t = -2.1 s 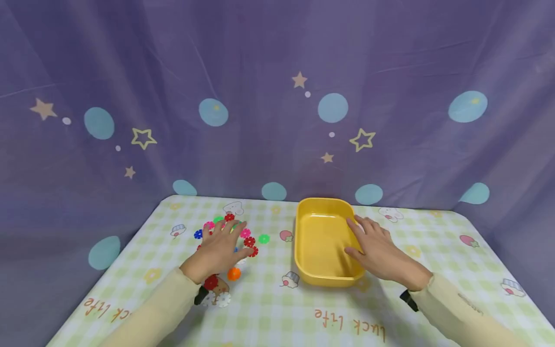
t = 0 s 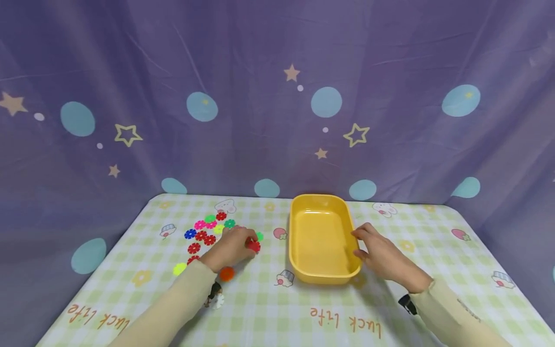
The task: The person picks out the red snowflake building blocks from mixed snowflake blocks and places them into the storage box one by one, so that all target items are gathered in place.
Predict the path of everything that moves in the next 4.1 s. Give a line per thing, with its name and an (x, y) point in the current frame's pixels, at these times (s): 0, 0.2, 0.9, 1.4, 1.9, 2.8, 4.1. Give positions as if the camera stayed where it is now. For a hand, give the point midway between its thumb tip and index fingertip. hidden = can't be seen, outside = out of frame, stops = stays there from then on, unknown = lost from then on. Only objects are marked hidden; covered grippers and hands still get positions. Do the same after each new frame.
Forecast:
red snowflake block: (254, 247) (276, 238) (311, 261) stops
red snowflake block: (245, 238) (245, 238) (245, 238) (245, 238) (245, 238) (245, 242) (285, 236)
left hand: (252, 248) (273, 242) (305, 264) (306, 253) (242, 241) (239, 245) (281, 239)

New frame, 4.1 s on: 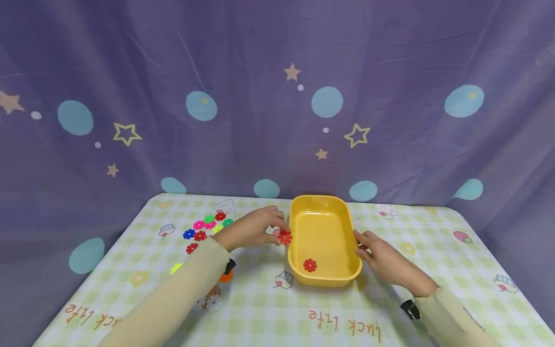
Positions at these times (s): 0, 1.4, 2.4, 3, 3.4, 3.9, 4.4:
red snowflake block: (284, 237) (306, 248) stops
left hand: (280, 240) (245, 230) (202, 242) (204, 242) (205, 244) (207, 236) (207, 235)

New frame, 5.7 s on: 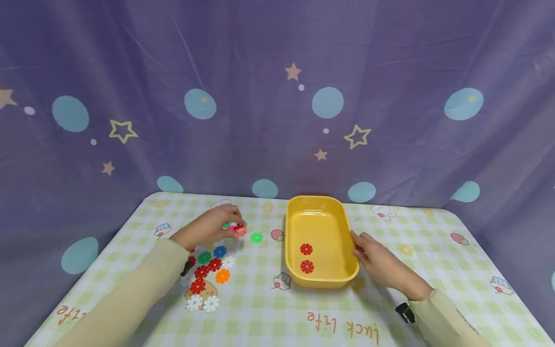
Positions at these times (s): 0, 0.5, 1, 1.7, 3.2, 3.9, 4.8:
red snowflake block: (240, 229) (307, 233) (310, 233) (302, 242) (303, 236) stops
red snowflake block: hidden (196, 235) (196, 235) (196, 235) (195, 233) (199, 232) (326, 260)
left hand: (236, 234) (300, 238) (301, 235) (303, 236) (191, 235) (197, 235) (304, 241)

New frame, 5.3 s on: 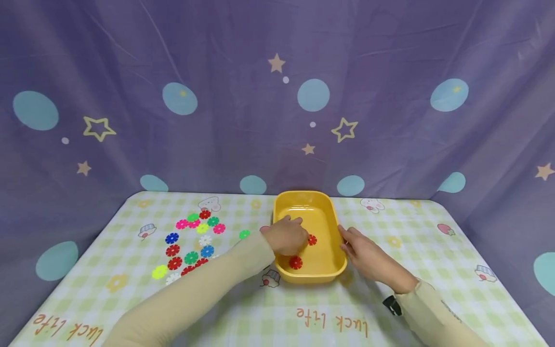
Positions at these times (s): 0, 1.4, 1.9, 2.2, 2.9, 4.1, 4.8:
red snowflake block: (311, 240) (293, 240) stops
red snowflake block: (173, 250) (173, 250) (173, 250) (173, 250) (174, 251) (192, 243) (293, 226)
left hand: (292, 248) (284, 235) (200, 230) (183, 237) (168, 253) (191, 247) (289, 228)

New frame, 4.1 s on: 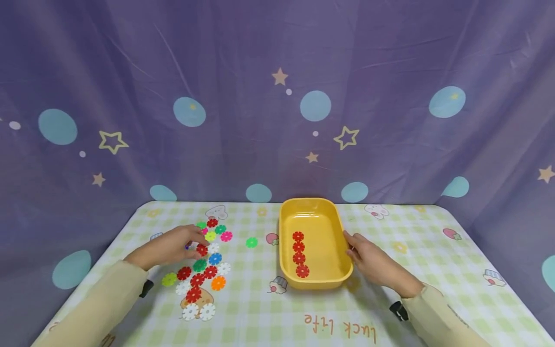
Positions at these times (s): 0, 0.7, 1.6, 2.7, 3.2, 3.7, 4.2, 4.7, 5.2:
red snowflake block: (201, 250) (299, 231) (299, 222) (295, 225) stops
red snowflake block: (210, 272) (210, 272) (210, 272) (210, 272) (210, 269) (210, 268) (221, 269) (295, 256) (320, 265)
left hand: (200, 253) (295, 233) (288, 224) (201, 261) (205, 272) (208, 273) (218, 274) (289, 258) (313, 271)

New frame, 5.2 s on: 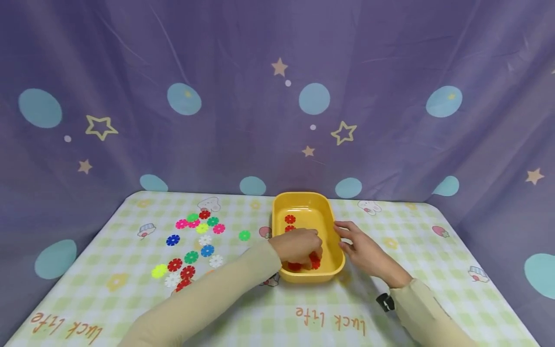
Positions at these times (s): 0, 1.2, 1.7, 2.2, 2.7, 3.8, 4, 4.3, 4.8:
red snowflake block: (183, 286) (183, 286) (189, 283) (190, 282) (187, 284) (187, 289) (190, 287) (194, 284) (194, 284)
left hand: (308, 266) (181, 287) (188, 287) (185, 288) (182, 290) (181, 291) (184, 290) (189, 289) (194, 287)

